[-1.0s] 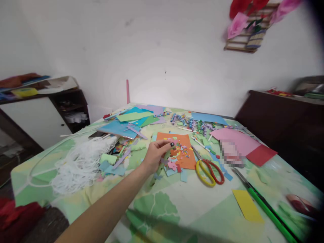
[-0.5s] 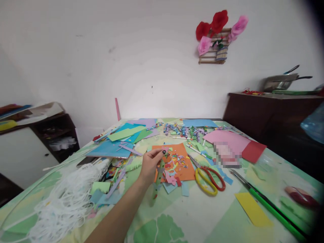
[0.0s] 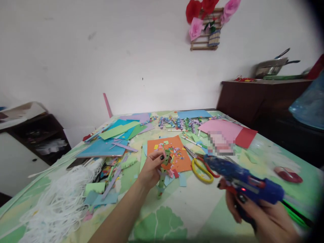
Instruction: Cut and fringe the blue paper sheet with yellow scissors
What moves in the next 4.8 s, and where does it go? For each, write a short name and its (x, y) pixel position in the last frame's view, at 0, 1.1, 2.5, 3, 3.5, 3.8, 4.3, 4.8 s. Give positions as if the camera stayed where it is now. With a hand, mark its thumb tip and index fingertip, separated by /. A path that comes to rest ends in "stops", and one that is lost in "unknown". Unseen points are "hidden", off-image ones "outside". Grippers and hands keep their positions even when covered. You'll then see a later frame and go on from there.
decorated green paper tube: (164, 174) (167, 177) (164, 176) (162, 175) (163, 172) (157, 170) (160, 172) (161, 172)
blue hot glue gun: (243, 184) (202, 191) hidden hidden (307, 189) (307, 189) hidden hidden
left hand: (166, 157)/(166, 157) (168, 164)/(166, 160) (161, 154)/(162, 156) (160, 153)/(160, 155) (162, 150)/(160, 148) (158, 148)/(153, 141) (155, 148)/(150, 141) (153, 148)/(151, 142)
right hand: (229, 196)/(216, 193) (198, 199)/(196, 201) unknown

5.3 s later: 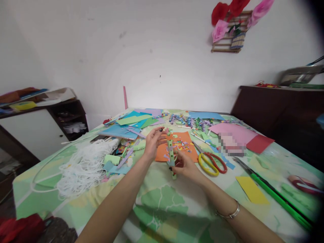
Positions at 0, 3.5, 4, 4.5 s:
decorated green paper tube: (172, 156) (157, 145) (159, 144) (157, 142)
left hand: (162, 130)/(164, 128) (157, 137)/(156, 136) (159, 139)/(158, 139) (159, 138)/(155, 138)
right hand: (171, 169)/(168, 154) (187, 173)/(186, 166) (190, 178)/(188, 168) (191, 184)/(188, 173)

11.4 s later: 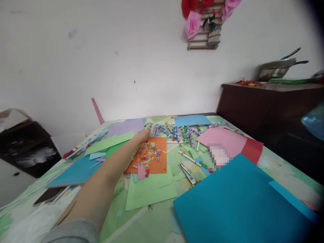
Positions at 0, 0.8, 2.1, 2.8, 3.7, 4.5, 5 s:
bright blue paper sheet: hidden (285, 237) outside (272, 237) outside (120, 208) (161, 216)
light green paper sheet: (151, 188) (152, 180) (157, 171) (157, 171) (157, 171) (157, 171) hidden
left hand: (150, 139)/(150, 135) (149, 200)/(163, 184) outside/(200, 232) (129, 205)/(135, 210) (118, 225)/(113, 202) (88, 231)/(74, 213) outside

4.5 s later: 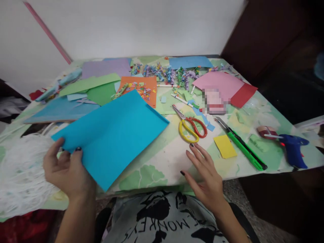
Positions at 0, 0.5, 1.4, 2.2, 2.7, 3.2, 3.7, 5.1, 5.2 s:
bright blue paper sheet: (114, 135) (153, 138) stops
left hand: (85, 148)/(64, 136) (147, 173)/(150, 169) (155, 176)/(158, 180) (157, 173)/(160, 179) (158, 174)/(161, 179) (158, 173)/(161, 178) (159, 172)/(162, 178) (158, 176)/(163, 181) (158, 176)/(163, 181)
right hand: (187, 169)/(187, 152) (184, 158)/(179, 145) (161, 180)/(158, 184) (168, 177)/(167, 183) (166, 181)/(163, 186) (165, 180)/(163, 186) (162, 181)/(162, 182) (166, 184)/(160, 187) (165, 183)/(160, 186)

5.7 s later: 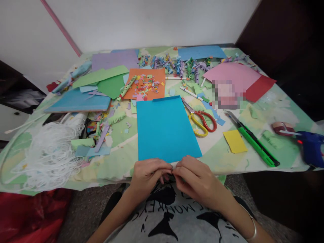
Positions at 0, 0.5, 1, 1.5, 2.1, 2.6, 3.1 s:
left hand: (169, 166)/(173, 173) (150, 168)/(153, 158) (142, 163)/(146, 163) (141, 155)/(139, 159) (140, 155)/(134, 159) (139, 151)/(134, 156) (139, 150)/(134, 155)
right hand: (176, 173)/(173, 178) (191, 156)/(188, 150) (188, 152)/(181, 154) (192, 149)/(190, 151) (191, 148)/(196, 152) stops

